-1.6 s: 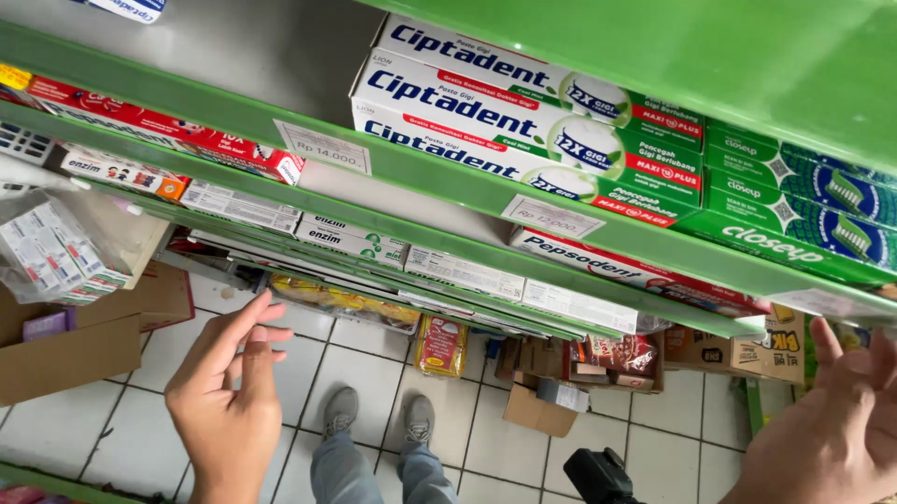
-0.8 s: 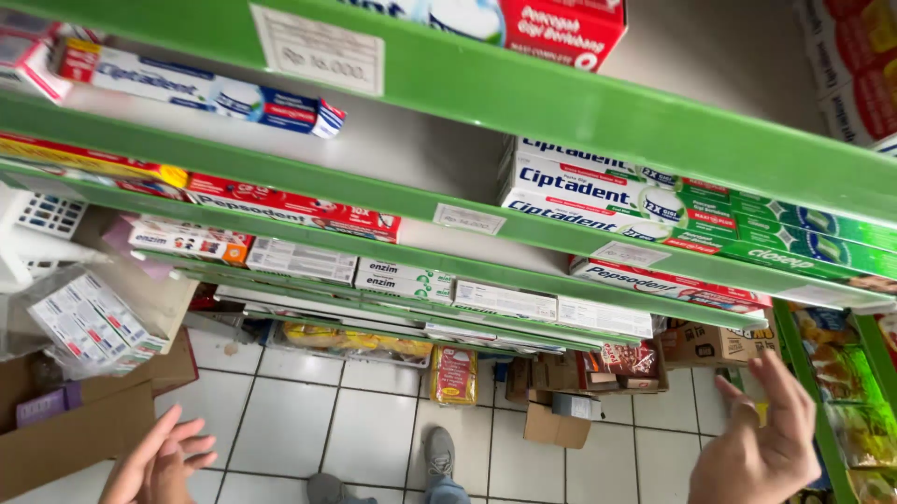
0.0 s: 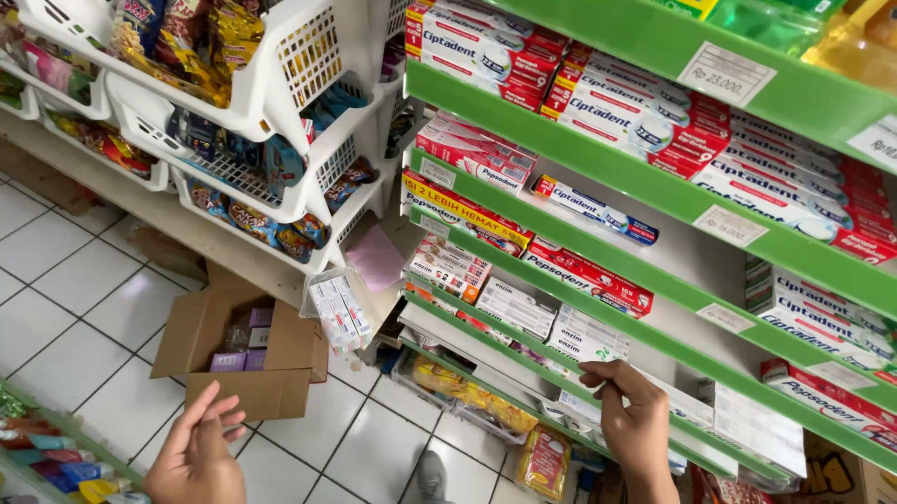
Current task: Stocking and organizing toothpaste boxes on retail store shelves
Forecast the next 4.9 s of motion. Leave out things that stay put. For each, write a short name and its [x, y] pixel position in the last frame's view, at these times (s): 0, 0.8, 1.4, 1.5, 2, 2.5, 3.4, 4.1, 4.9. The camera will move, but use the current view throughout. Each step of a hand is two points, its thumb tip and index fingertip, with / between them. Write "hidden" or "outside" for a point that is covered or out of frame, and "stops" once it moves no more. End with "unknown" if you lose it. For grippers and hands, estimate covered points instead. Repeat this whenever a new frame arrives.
clear plastic pack of toothpaste boxes: [338, 308] [338, 308] [338, 308] [338, 308] [336, 288] [331, 285] [326, 285] stops
left hand: [212, 414]/[216, 386] [237, 283]/[241, 272] [217, 279]/[221, 267] [199, 278]/[204, 267] [155, 280]/[163, 268] [163, 285]/[170, 277] [159, 298]/[166, 288] [163, 293]/[171, 287] [168, 298]/[178, 292]
right hand: [612, 387]/[590, 365] [408, 291]/[398, 286] [389, 328]/[382, 329] [389, 329]/[382, 327] [378, 325]/[384, 316] [376, 320]/[372, 295] [353, 301]/[349, 273] [345, 303]/[349, 276] [350, 308]/[345, 273]

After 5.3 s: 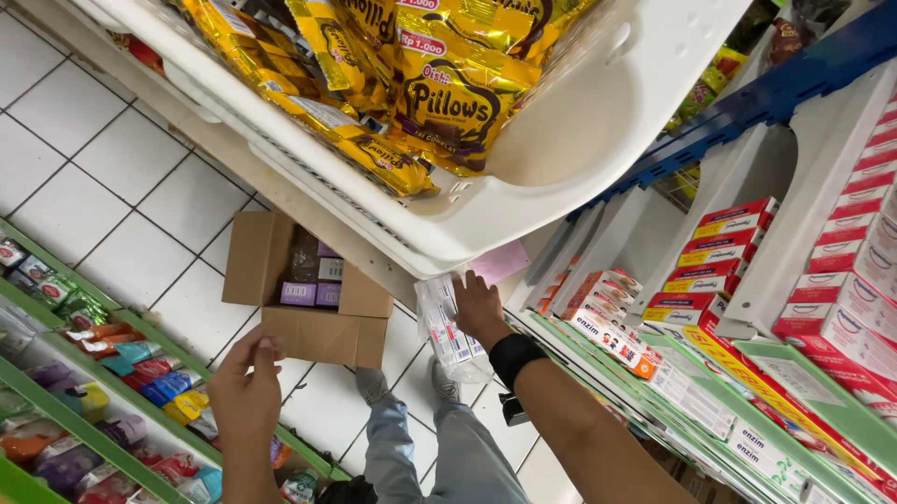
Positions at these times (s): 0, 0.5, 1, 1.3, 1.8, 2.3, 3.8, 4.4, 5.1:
left hand: [262, 343]/[266, 326] [392, 323]/[393, 307] [434, 335]/[413, 304] [453, 341]/[409, 340] [464, 345]/[458, 343] [472, 378]/[470, 373] [460, 395]/[454, 389] stops
right hand: [455, 321]/[456, 278] [463, 321]/[474, 294] [465, 326]/[477, 305] [467, 351]/[467, 345] [477, 360]/[497, 325] [485, 345]/[488, 353] [487, 334]/[501, 323] [468, 366]/[448, 319] [487, 359]/[478, 322]

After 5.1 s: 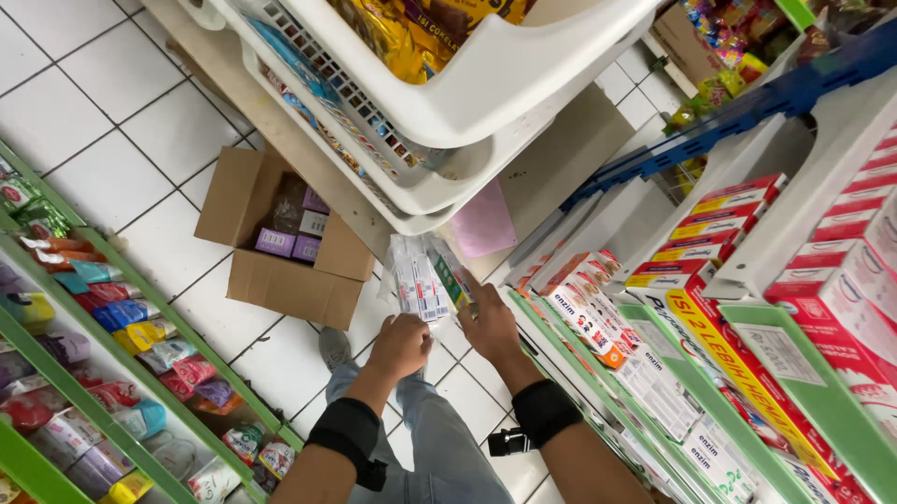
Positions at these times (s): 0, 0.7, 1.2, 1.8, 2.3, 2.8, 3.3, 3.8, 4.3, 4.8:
white and green Ciptadent toothpaste box: [448, 277] [506, 349] [630, 483] outside outside outside outside outside outside outside
left hand: [427, 343]/[424, 339] [473, 355]/[462, 315] [601, 500]/[587, 438] outside outside outside outside outside outside outside
right hand: [460, 312]/[457, 274] [575, 353]/[546, 344] outside/[685, 484] outside outside outside outside outside outside outside

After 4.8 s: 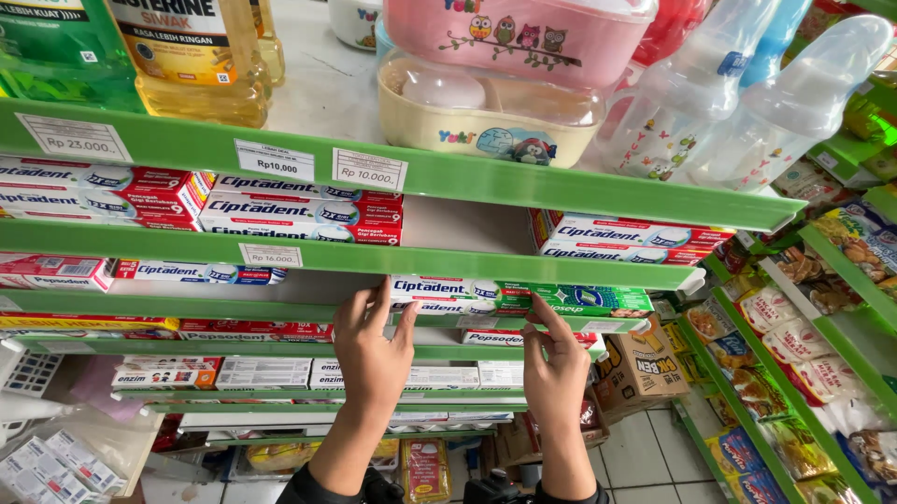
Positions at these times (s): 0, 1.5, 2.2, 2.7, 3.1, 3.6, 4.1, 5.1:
left hand: [418, 305]/[390, 275] [413, 303]/[378, 268] [409, 302]/[365, 262] [388, 321]/[369, 287] [334, 353]/[333, 333] [333, 356]/[336, 342] [311, 355]/[311, 342] [123, 379]/[122, 369]
right hand: [529, 329]/[536, 296] [519, 330]/[525, 289] [519, 330]/[534, 283] [555, 356]/[548, 319] [600, 343]/[615, 286] [589, 343]/[596, 280] [596, 374]/[584, 330] [188, 419]/[166, 410]

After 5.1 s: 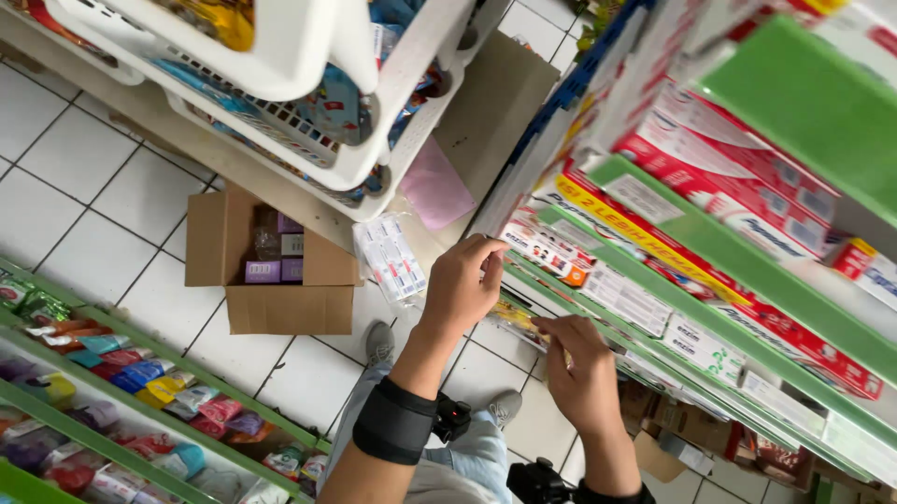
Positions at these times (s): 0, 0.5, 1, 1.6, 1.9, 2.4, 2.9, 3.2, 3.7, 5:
clear plastic pack of toothpaste boxes: [390, 259] [380, 240] [393, 247] [392, 248] [392, 251] [393, 256] [372, 268] stops
white and green Ciptadent toothpaste box: hidden hidden hidden [410, 257] [410, 259] [420, 268] [482, 315] [543, 347] [690, 450] outside
left hand: [500, 259]/[505, 249] [415, 282]/[411, 263] [412, 295]/[403, 269] [406, 303]/[404, 275] [406, 302]/[405, 278] [406, 300]/[406, 278] [437, 297]/[446, 262] [509, 328]/[511, 284] outside/[705, 467] outside
right hand: [556, 341]/[540, 321] [437, 287]/[428, 275] [415, 297]/[425, 279] [419, 288]/[431, 276] [424, 295]/[435, 280] [439, 291]/[451, 287] [529, 345]/[530, 337] [580, 379]/[572, 375] [721, 487]/[690, 457] outside

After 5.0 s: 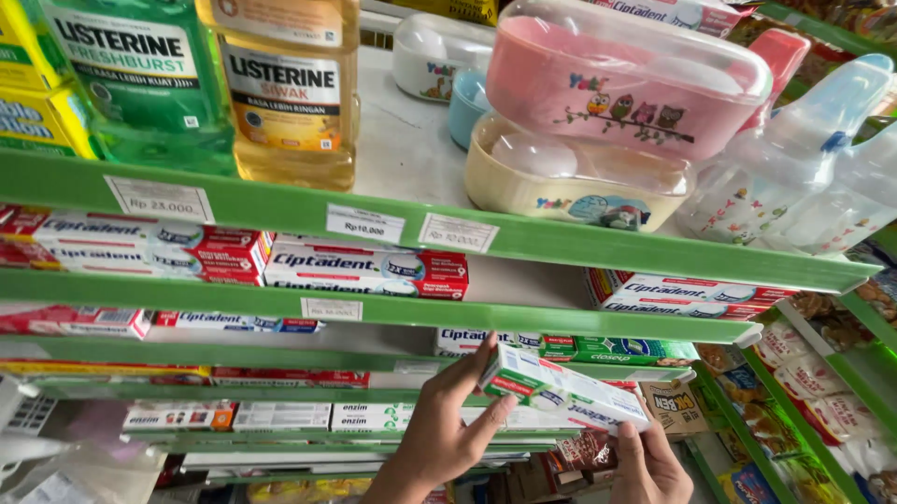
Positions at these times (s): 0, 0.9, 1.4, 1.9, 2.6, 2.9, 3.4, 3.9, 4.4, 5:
white and green Ciptadent toothpaste box: [563, 391] [612, 466] [606, 494] [565, 455] [522, 443] [515, 447] [510, 449] [516, 431] [471, 422] [497, 383]
left hand: [514, 404]/[495, 334] [609, 494]/[585, 422] [617, 495]/[605, 436] [557, 475]/[562, 424] [503, 458]/[525, 419] [492, 460]/[521, 423] [493, 461]/[522, 430] [498, 455]/[507, 411] [471, 429]/[447, 376] [435, 405]/[416, 394]
right hand: [627, 424]/[630, 398] [625, 448]/[639, 419] [622, 465]/[623, 423] [595, 442]/[579, 417] [548, 435]/[536, 423] [540, 440]/[529, 424] [532, 444]/[523, 434] [546, 421]/[522, 391] [487, 476]/[481, 433] [567, 404]/[573, 373]

